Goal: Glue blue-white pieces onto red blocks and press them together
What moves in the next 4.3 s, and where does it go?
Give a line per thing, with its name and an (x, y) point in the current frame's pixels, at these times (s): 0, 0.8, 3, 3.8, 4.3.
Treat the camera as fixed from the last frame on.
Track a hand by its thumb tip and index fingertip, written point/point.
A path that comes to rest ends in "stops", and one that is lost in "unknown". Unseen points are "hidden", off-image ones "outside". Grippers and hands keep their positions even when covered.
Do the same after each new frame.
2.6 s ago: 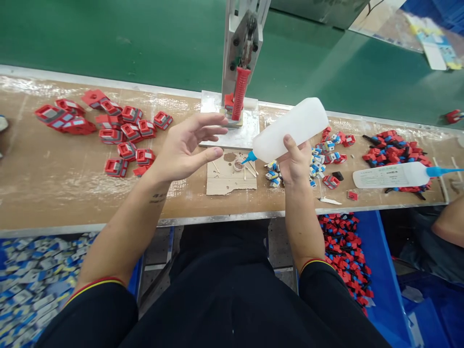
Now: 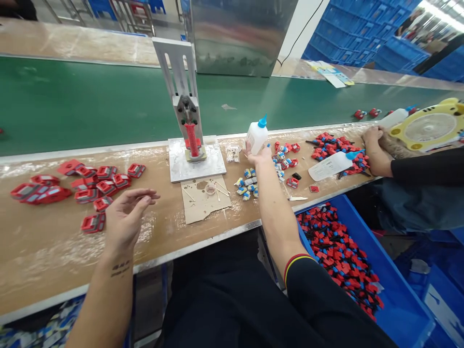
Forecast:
bunch of red blocks: (41, 190) (41, 190) (41, 190) (89, 222) (100, 233)
left hand: (156, 193)/(150, 191) (180, 190)/(186, 193) unknown
right hand: (262, 141)/(255, 135) (250, 189)/(248, 192) (220, 153)/(226, 153) (223, 159)/(226, 160) (221, 160)/(224, 161)

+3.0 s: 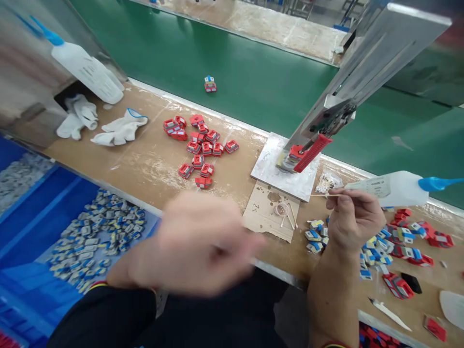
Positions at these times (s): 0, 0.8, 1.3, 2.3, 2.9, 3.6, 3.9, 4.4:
thin cotton swab: (324, 195) (316, 200) (321, 199) (298, 206) (289, 208) (303, 207) (308, 207) (301, 210)
red block: hidden hidden (202, 128) (216, 164) (265, 174) (266, 183) (266, 187) (273, 206)
bunch of red blocks: (175, 129) (185, 170) (186, 186) stops
right hand: (341, 194)/(342, 195) (328, 197)/(329, 198) (327, 198)/(326, 198) (301, 207)/(297, 209) (287, 208)/(284, 211) (313, 205)/(318, 208) (321, 205)/(325, 210) (316, 210)/(318, 214)

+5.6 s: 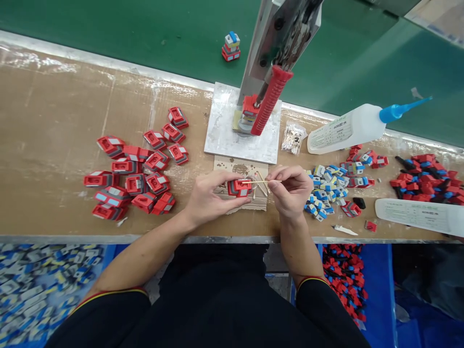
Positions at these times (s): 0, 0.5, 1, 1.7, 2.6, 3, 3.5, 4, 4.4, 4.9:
red block: (239, 188) (239, 188) (235, 186) (229, 177) (236, 182) (234, 182) (235, 183) (234, 185) (235, 188) (236, 188)
left hand: (250, 198)/(245, 180) (251, 199)/(246, 181) (247, 194)/(244, 180) (240, 182)/(237, 171) (245, 189)/(246, 178) (244, 189)/(243, 177) (243, 189)/(244, 178) (242, 189)/(243, 179) (244, 194)/(245, 182) (246, 196)/(245, 182)
right hand: (267, 182)/(276, 182) (261, 182)/(269, 186) (265, 180)/(272, 188) (257, 179)/(259, 183) (257, 183)/(265, 186) (259, 183)/(271, 185) (261, 183)/(271, 186) (262, 181)/(270, 186) (265, 182)/(273, 187) (258, 184)/(267, 189)

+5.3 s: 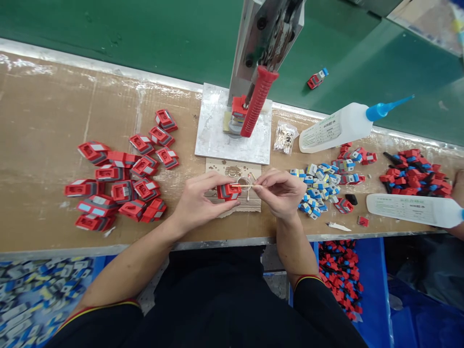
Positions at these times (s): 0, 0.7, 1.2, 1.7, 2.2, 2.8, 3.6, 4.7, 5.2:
thin cotton swab: (246, 186) (250, 185) (271, 184) hidden hidden hidden hidden hidden hidden
red block: (228, 191) (227, 191) (227, 189) (211, 170) (217, 173) (223, 186) (225, 191) stops
blue-white piece: hidden hidden hidden (287, 188) (293, 181) (266, 198) (250, 205) (240, 211) (229, 204)
left hand: (239, 198)/(237, 185) (238, 197)/(237, 184) (238, 198)/(232, 181) (222, 180)/(213, 163) (225, 184)/(218, 161) (230, 201)/(231, 177) (232, 202)/(237, 179) (232, 205)/(239, 185) (232, 223)/(240, 189)
right hand: (251, 186)/(260, 191) (255, 183)/(262, 189) (276, 182)/(283, 187) (274, 189)/(270, 183) (287, 183)/(282, 177) (260, 208)/(274, 185) (249, 204)/(245, 201) (244, 212)/(240, 215) (235, 212)/(218, 215)

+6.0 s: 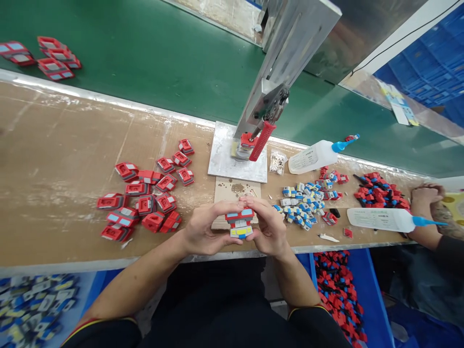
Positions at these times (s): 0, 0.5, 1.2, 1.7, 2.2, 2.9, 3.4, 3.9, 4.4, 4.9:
red block: (239, 217) (232, 192) (202, 163) (200, 166) (200, 163) (201, 162) (212, 151) (227, 133) (247, 139) (247, 139)
blue-white piece: (241, 231) (231, 206) (207, 175) (206, 178) (205, 175) (205, 173) (217, 161) (230, 144) (246, 152) (246, 151)
red-handled press lever: (262, 141) (262, 141) (302, 136) outside outside outside outside outside (350, 36) (285, 144)
assembled red and blue-white block: (246, 144) (246, 144) (246, 144) (246, 144) (231, 190) (277, 125) (286, 127) (322, 132) stops
left hand: (244, 245)/(245, 208) (230, 220)/(229, 185) (209, 178)/(198, 160) (209, 179)/(198, 160) (210, 178)/(196, 159) (208, 175)/(197, 157) (223, 168)/(208, 145) (232, 149)/(227, 130) (245, 151)/(249, 134) (246, 151)/(251, 135)
right hand: (244, 239)/(243, 201) (230, 215)/(232, 181) (336, 163)/(298, 127) (252, 170)/(257, 154) (233, 186)/(225, 186) (275, 123)/(277, 118) (273, 122)/(276, 120) (301, 105)/(300, 101) (346, 14)/outside (285, 160)/(290, 140)

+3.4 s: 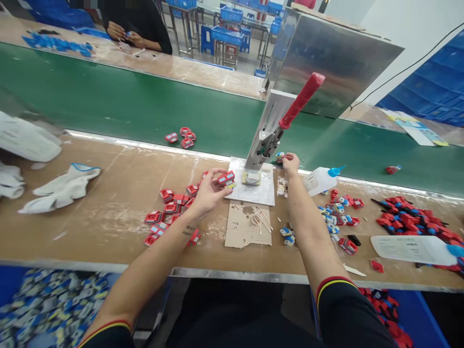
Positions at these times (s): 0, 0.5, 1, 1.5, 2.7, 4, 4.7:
red block: (225, 179) (238, 165) (254, 169) stops
blue-white piece: (229, 187) (240, 173) (254, 179) (254, 179) hidden (252, 179) (252, 179)
red-handled press lever: (302, 101) (302, 101) (297, 116) (275, 172) (263, 170) stops
assembled red and blue-white block: (283, 159) (293, 164) stops
bunch of red blocks: (183, 138) (183, 138) (183, 138) (183, 138) (183, 138) (217, 146) (185, 182)
left hand: (233, 191)/(223, 175) (241, 177)/(238, 163) (253, 178)/(255, 165) (253, 178)/(257, 166) (254, 178)/(258, 171) (224, 152)/(225, 148) (194, 179)/(192, 172)
right hand: (278, 154)/(281, 152) (297, 141)/(297, 137) (286, 113)/(293, 81) (276, 183)/(276, 170) (251, 182)/(261, 180) (288, 265)/(281, 267) (286, 264)/(281, 264)

